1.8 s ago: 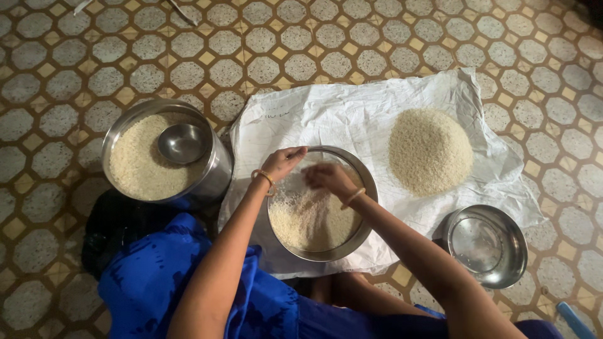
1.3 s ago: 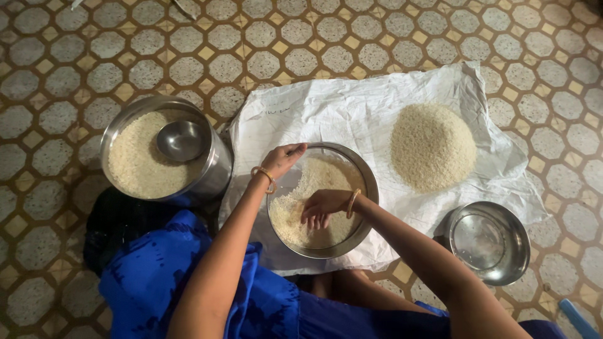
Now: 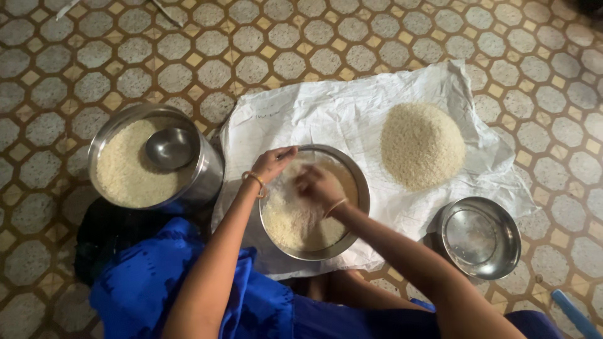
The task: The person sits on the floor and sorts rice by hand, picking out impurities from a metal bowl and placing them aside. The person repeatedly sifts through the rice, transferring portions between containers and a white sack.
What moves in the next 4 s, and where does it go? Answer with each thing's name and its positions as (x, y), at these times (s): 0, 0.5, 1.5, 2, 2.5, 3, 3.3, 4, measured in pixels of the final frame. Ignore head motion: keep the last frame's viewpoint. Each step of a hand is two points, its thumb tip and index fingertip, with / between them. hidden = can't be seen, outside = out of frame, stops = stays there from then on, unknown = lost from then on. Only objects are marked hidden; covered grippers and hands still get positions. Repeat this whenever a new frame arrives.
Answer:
round metal sieve with rice: (315, 202) (314, 203) (332, 186) (314, 200) (311, 200) (312, 202) (311, 202) (315, 198)
left hand: (295, 152)/(293, 151) (295, 151)/(294, 150) (299, 161)/(288, 157) (285, 159)/(287, 153) (286, 155)/(285, 152) stops
right hand: (301, 176)/(295, 170) (321, 164)/(315, 158) (364, 152)/(355, 155) (343, 170)/(341, 164) (327, 150)/(329, 146) (299, 186)/(293, 186) (286, 216)/(279, 220) (309, 183)/(306, 182)

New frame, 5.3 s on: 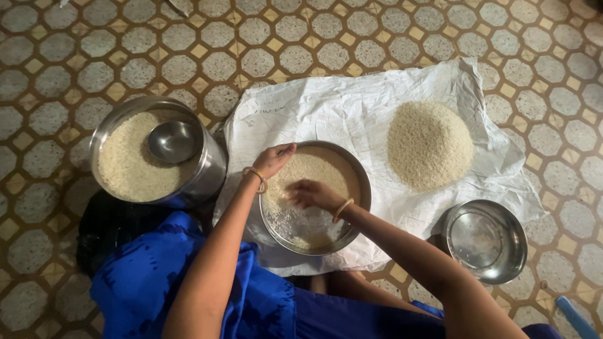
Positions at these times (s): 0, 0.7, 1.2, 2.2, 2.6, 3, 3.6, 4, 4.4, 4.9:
right hand: (294, 191)/(288, 188) (310, 227)/(311, 234) (321, 230)/(328, 228) (322, 191)/(325, 192) (329, 185)/(327, 184) (337, 172)/(343, 173) (387, 209)/(399, 207) (304, 193)/(297, 191) (289, 193)/(278, 186) (300, 194)/(294, 196)

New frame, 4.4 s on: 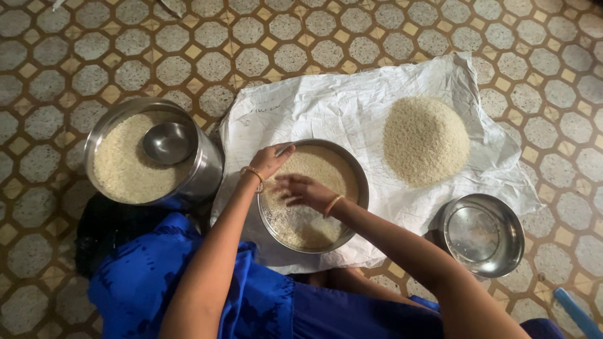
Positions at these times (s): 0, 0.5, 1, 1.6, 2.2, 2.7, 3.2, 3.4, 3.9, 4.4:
right hand: (287, 191)/(276, 184) (299, 191)/(293, 193) (300, 200)/(301, 203) (315, 186)/(312, 190) (332, 190)/(344, 190) (317, 173)/(319, 180) (301, 216)/(305, 214) (302, 215)/(306, 213) (295, 210)/(291, 207) (289, 211)/(287, 209)

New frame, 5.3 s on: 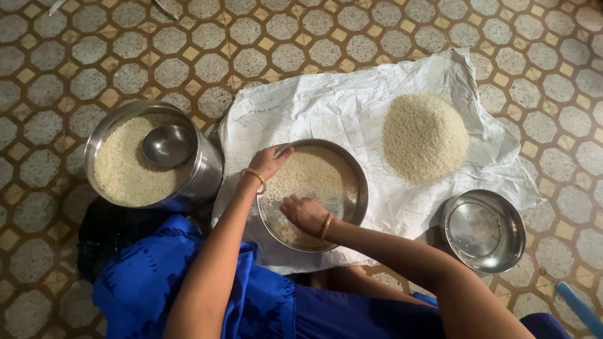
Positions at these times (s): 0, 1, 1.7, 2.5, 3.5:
round metal sieve with rice: (313, 195) (318, 195) (326, 195) (327, 200) (322, 204)
left hand: (294, 149)/(288, 146) (296, 152)/(289, 150) (315, 142)/(312, 139) (350, 193)/(352, 182) (345, 184)/(345, 182)
right hand: (284, 210)/(287, 209) (477, 199)/(478, 200) (378, 170)/(372, 171) (371, 169)/(368, 159) (361, 168)/(356, 157)

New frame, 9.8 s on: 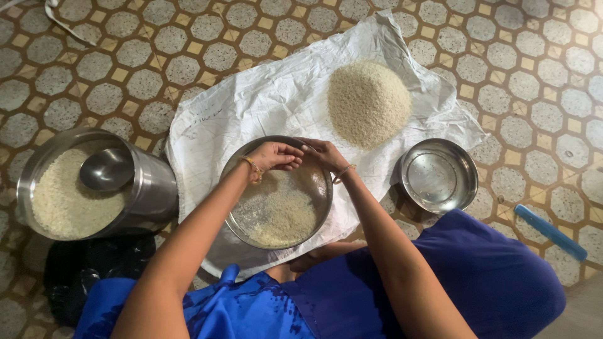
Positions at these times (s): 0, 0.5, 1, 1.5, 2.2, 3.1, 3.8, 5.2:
round metal sieve with rice: (276, 192) (276, 192) (276, 191) (276, 191) (292, 196) (282, 194) stops
left hand: (294, 157)/(300, 155) (290, 157)/(300, 154) (294, 160)/(295, 155) (272, 136)/(267, 136) (287, 136)/(281, 135) (278, 156)/(273, 154) (270, 179)/(271, 180) (282, 158)/(279, 156)

